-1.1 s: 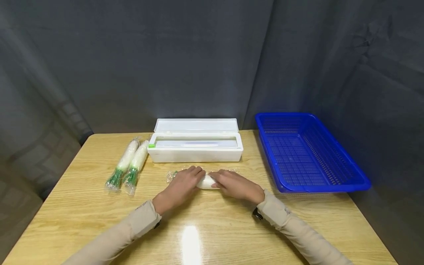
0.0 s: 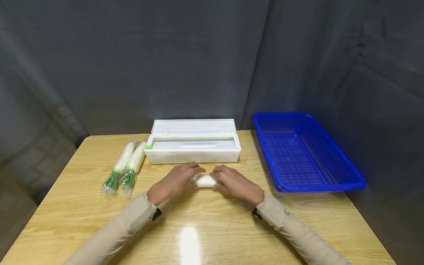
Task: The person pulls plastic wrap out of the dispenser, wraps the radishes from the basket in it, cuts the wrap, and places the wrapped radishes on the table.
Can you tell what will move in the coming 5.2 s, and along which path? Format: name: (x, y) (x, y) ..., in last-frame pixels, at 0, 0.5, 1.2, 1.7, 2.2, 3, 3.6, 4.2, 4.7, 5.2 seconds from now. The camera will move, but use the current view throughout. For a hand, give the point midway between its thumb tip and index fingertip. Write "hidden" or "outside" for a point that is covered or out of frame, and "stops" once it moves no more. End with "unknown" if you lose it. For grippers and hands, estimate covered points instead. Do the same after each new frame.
white radish with green leaves in plastic wrap: (201, 180) (200, 178) (201, 176) (200, 178) (201, 177) (200, 176) stops
left hand: (203, 183) (203, 179) (205, 178) (202, 181) (201, 180) (201, 175) (200, 175) (184, 179) (185, 176) (206, 177)
right hand: (213, 186) (215, 179) (219, 177) (230, 181) (229, 184) (224, 174) (221, 175) (221, 177) (216, 175) (215, 176)

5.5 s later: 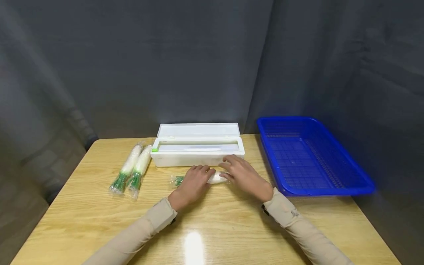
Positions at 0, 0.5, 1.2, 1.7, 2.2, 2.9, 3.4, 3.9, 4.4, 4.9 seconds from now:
white radish with green leaves in plastic wrap: (202, 179) (202, 179) (188, 178) (174, 171) (149, 160) (122, 158) (114, 162) (113, 168) stops
left hand: (215, 181) (212, 179) (198, 175) (185, 166) (155, 156) (126, 160) (118, 153) (117, 156) stops
right hand: (222, 172) (226, 166) (236, 156) (238, 153) stops

